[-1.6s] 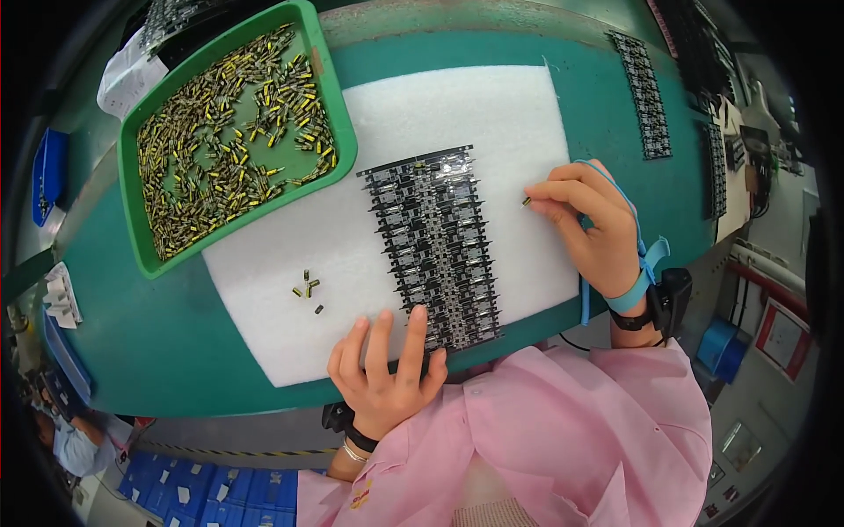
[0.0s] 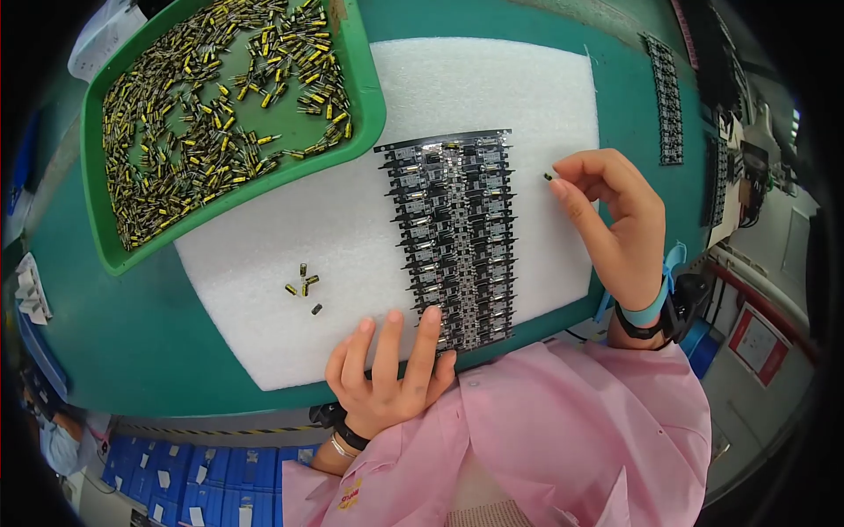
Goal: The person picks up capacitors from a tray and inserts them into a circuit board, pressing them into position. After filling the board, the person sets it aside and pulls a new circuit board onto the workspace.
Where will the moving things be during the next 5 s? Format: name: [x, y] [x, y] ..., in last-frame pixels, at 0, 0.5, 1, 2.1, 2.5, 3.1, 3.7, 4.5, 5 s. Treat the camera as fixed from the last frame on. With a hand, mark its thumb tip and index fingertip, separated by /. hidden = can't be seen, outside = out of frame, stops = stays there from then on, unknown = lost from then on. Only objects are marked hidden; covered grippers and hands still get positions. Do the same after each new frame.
black and yellow capacitor: [549, 177] [539, 173] [537, 171] [462, 171] [460, 172] [455, 171] [448, 168] [459, 171] [461, 175]
right hand: [559, 187]/[561, 172] [551, 184]/[558, 168] [547, 180]/[557, 171] [486, 175]/[479, 161] [487, 173]/[479, 162] [482, 169]/[476, 159] [471, 170]/[465, 161] [510, 195]/[461, 171] [498, 201]/[459, 174]

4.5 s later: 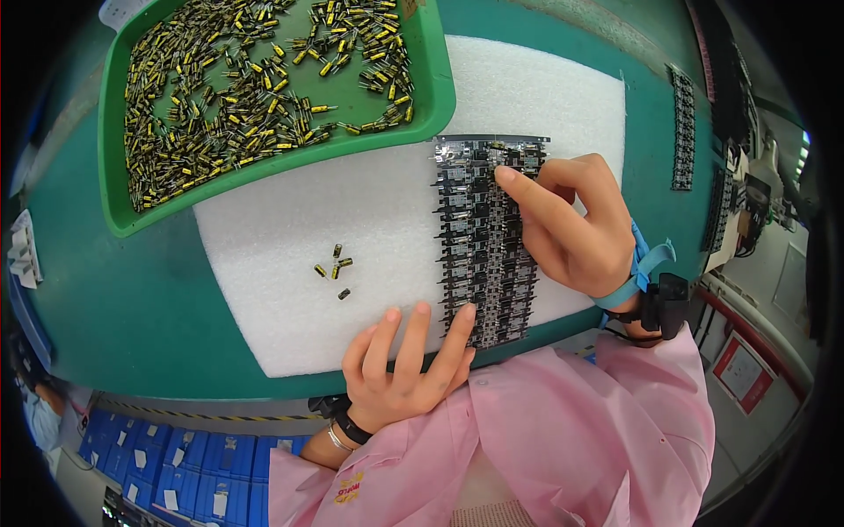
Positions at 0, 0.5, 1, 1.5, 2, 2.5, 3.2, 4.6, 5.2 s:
black and yellow capacitor: [346, 262] [346, 262] [346, 262] [346, 262] [346, 262] [351, 249] [543, 215] [515, 195] [524, 253]
right hand: [539, 202]/[504, 172] [528, 206]/[501, 174] [536, 192]/[507, 149] [522, 195]/[509, 154] [531, 161]/[517, 135] [380, 254]/[370, 239] [555, 219]/[562, 212] [534, 193]/[534, 185] [537, 250]/[541, 240]

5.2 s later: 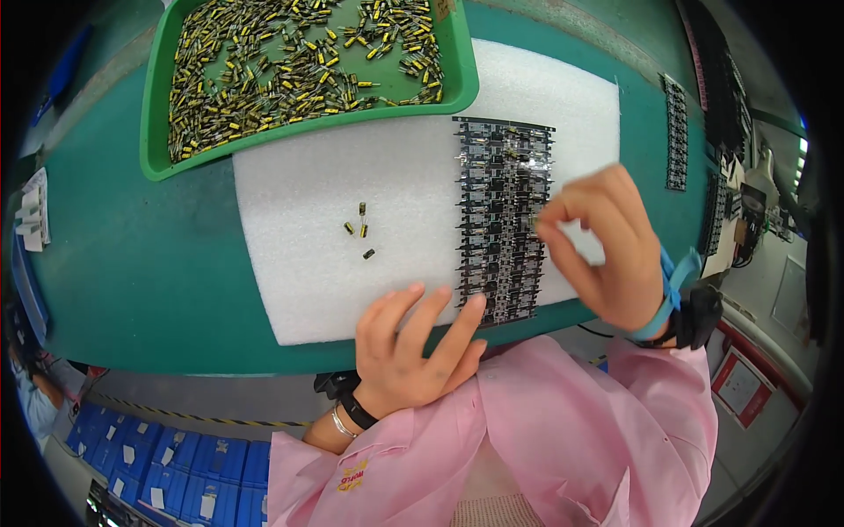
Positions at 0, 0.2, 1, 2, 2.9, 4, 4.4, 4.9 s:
black and yellow capacitor: [535, 224] [487, 314] [488, 298] [514, 178] [515, 179] [515, 180] [514, 182] hidden
left hand: [474, 335]/[476, 298] [439, 345]/[440, 319] [432, 362]/[417, 339] [465, 323]/[475, 285] [483, 326]/[491, 289] [482, 328]/[492, 288] [483, 326]/[491, 286] [476, 317]/[489, 277]
right hand: [545, 225]/[550, 211] [502, 304]/[506, 297] [499, 312]/[498, 300] [527, 183]/[531, 172] [535, 185]/[528, 170] [535, 198]/[524, 173] [527, 202]/[518, 180] [503, 206]/[503, 183]

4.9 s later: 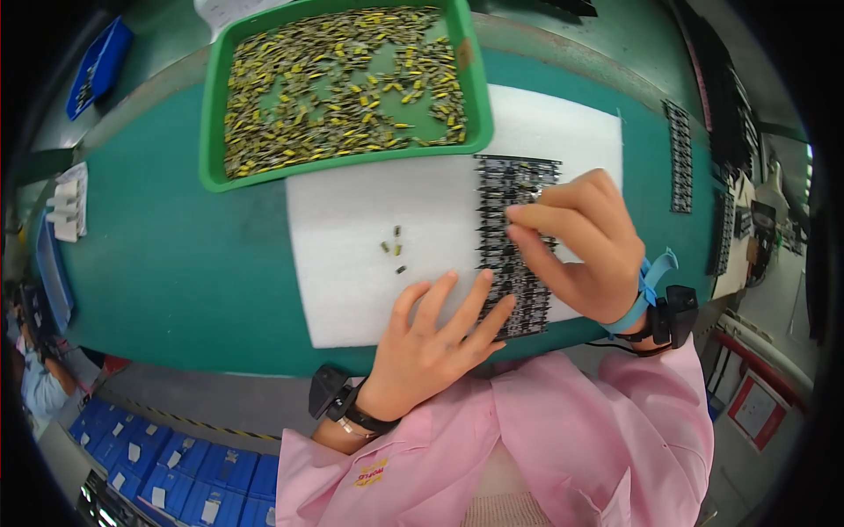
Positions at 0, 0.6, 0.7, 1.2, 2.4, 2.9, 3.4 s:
black and yellow capacitor: [398, 249] [403, 245] [401, 242] [460, 308] hidden hidden [510, 430]
left hand: [493, 333]/[505, 295] [496, 335]/[504, 299] [495, 336]/[505, 299] [460, 369]/[437, 341] [551, 434]/[550, 428] [454, 434]/[438, 406] [495, 422]/[494, 423]
right hand: [517, 232]/[516, 211] [417, 253]/[415, 239] [422, 249]/[419, 237] [488, 299]/[478, 291] [432, 424]/[404, 389] [455, 456]/[421, 432] [522, 407]/[520, 397]

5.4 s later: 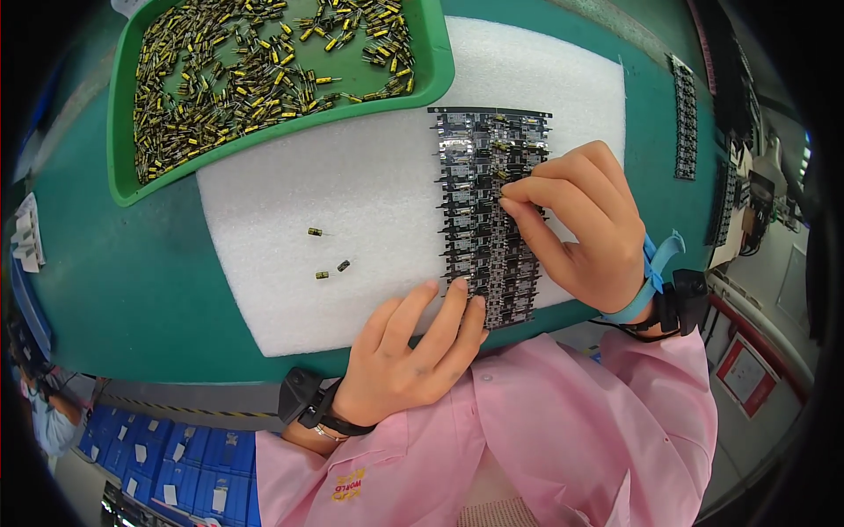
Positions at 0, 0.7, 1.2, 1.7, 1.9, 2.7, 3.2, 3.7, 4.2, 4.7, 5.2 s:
black and yellow capacitor: [343, 265] [343, 265] [343, 265] [343, 265] [343, 265] [343, 265] [343, 265] [345, 263] [469, 278] [471, 347] [465, 346]
right hand: [518, 199]/[520, 188] [520, 199]/[518, 185] [514, 199]/[512, 185] [524, 215]/[512, 192] [522, 220]/[511, 195] [523, 221]/[521, 191] [521, 218]/[513, 181] [386, 258]/[358, 249] [479, 285]/[475, 265] [487, 345]/[477, 336] [477, 346]/[468, 340]

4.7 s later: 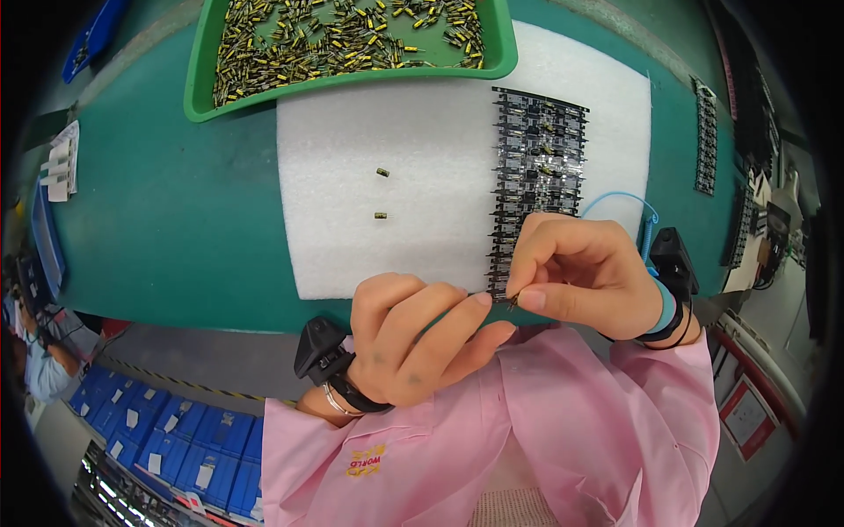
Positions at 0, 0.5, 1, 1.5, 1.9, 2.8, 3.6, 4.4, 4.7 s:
black and yellow capacitor: [512, 299] [504, 301] [504, 293] [538, 243] [552, 197] [544, 193] [545, 193] [541, 191] [536, 191]
left hand: [491, 313]/[486, 291] [480, 303]/[486, 298] [476, 295]/[488, 290] [485, 292]/[489, 272] [491, 294]/[504, 259] [501, 298]/[504, 262] stops
right hand: [525, 300]/[517, 291] [515, 303]/[508, 296] [518, 300]/[510, 289] [545, 249]/[545, 238] [564, 206]/[567, 194] [556, 205]/[560, 191] [559, 201]/[561, 189] [557, 201]/[556, 185] [552, 201]/[553, 185]

